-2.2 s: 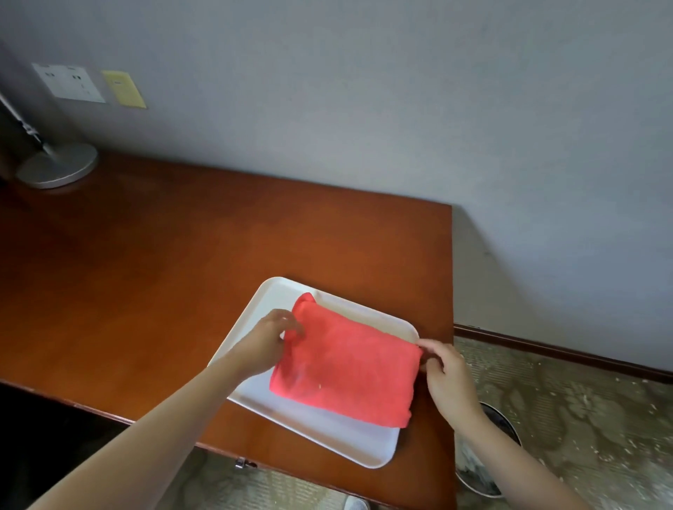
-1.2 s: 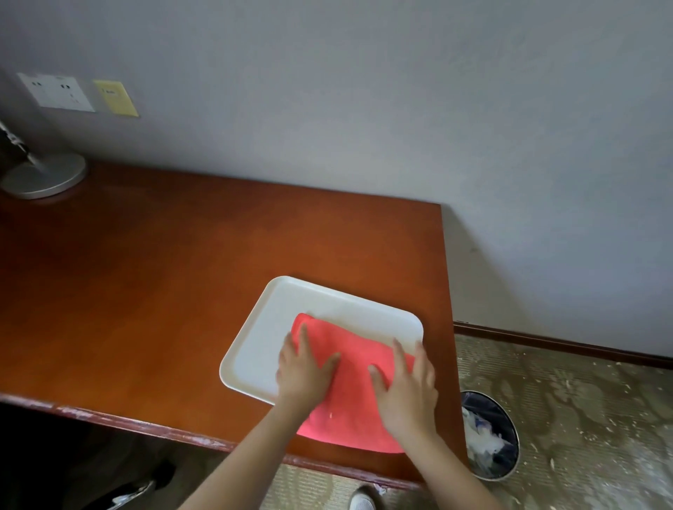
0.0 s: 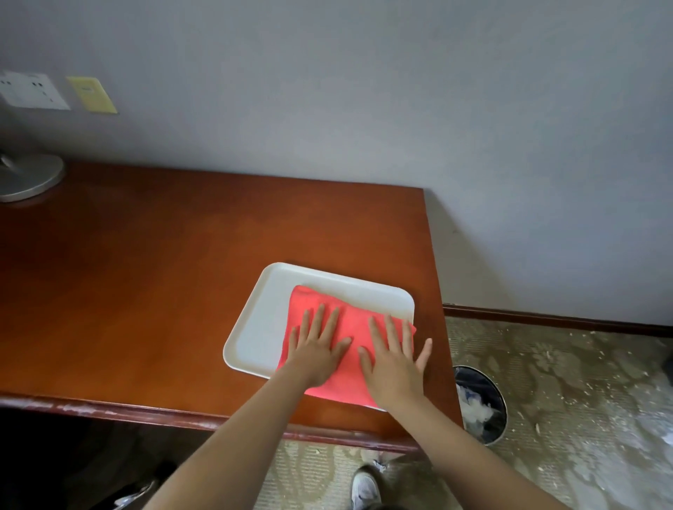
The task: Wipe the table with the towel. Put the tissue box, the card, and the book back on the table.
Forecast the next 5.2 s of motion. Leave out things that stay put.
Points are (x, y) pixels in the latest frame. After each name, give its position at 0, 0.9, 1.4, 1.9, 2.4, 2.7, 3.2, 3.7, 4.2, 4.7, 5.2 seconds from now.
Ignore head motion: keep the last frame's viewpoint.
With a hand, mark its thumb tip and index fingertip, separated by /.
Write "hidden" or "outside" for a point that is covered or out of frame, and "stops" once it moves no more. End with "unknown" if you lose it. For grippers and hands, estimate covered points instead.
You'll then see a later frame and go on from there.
red towel: (348, 345) (339, 319) stops
dark blue tissue box: hidden outside outside outside outside outside outside outside outside (160, 218) (252, 196)
left hand: (346, 336)/(335, 305) outside outside outside outside outside outside outside outside (98, 210)/(106, 218) (213, 180)/(218, 186)
right hand: (365, 344)/(372, 312) outside outside outside outside outside outside outside (37, 239)/(56, 248) (213, 202)/(212, 212) (294, 193)/(295, 199)

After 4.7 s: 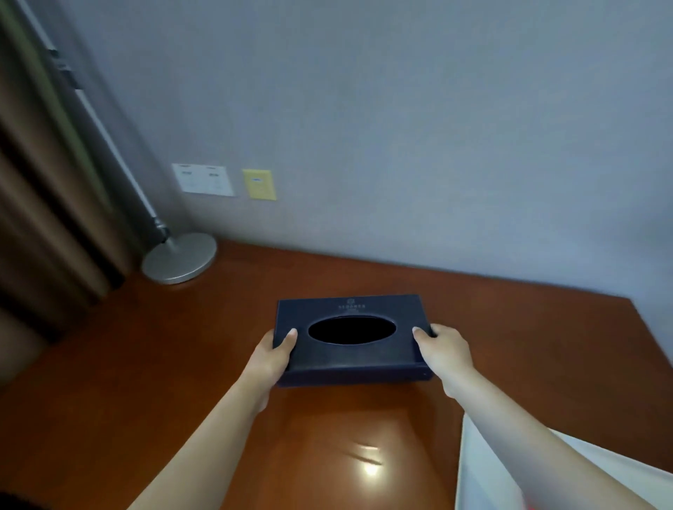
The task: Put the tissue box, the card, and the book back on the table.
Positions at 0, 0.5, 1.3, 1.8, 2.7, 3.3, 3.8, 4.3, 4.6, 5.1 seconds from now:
dark blue tissue box: (352, 338) (429, 303) (453, 301) stops
left hand: (291, 325)/(288, 327) (387, 281)/(381, 283) (413, 282)/(391, 286) (398, 291)/(379, 272) outside/(121, 468) outside outside outside outside outside
right hand: (416, 324)/(411, 334) (488, 306)/(484, 311) (505, 302)/(529, 296) (459, 322)/(472, 298) outside/(211, 453) outside outside outside outside outside

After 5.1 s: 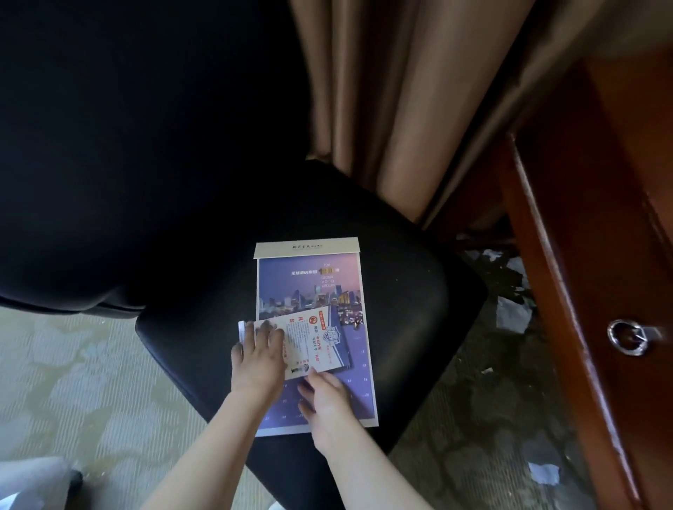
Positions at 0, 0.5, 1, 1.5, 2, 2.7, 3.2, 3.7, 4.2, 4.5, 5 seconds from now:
small printed card in stand: (298, 343) (296, 303) (496, 315) hidden hidden outside outside stops
left hand: (279, 358)/(275, 324) (269, 312)/(261, 275) (375, 260)/(377, 254) outside outside outside outside outside (464, 299)/(461, 255) (280, 335)/(279, 315) (252, 375)/(249, 363)
right hand: (305, 372)/(303, 371) (317, 330)/(317, 313) (625, 357)/(608, 344) unknown

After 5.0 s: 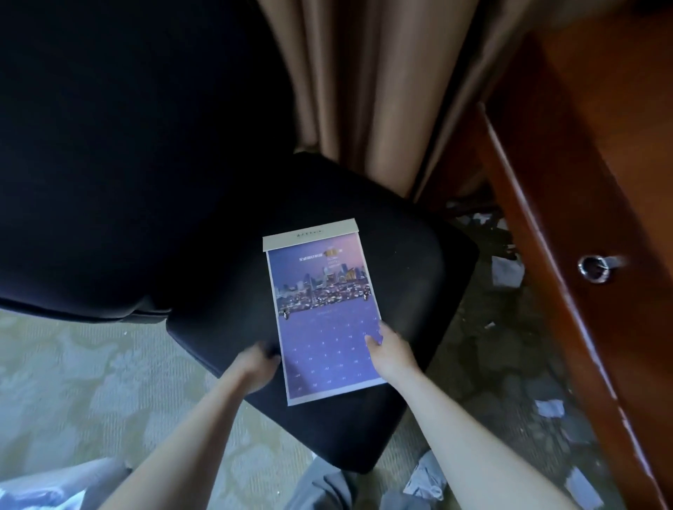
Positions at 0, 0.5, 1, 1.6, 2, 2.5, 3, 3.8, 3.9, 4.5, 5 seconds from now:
purple desk calendar: (323, 310) (325, 312) (385, 192) hidden hidden hidden hidden hidden hidden hidden hidden
left hand: (279, 353)/(274, 344) (278, 358)/(288, 349) (273, 261)/(287, 244) outside outside outside outside outside outside outside outside
right hand: (367, 333)/(378, 319) (374, 330)/(374, 326) (426, 250)/(428, 240) outside outside outside outside outside outside outside unknown

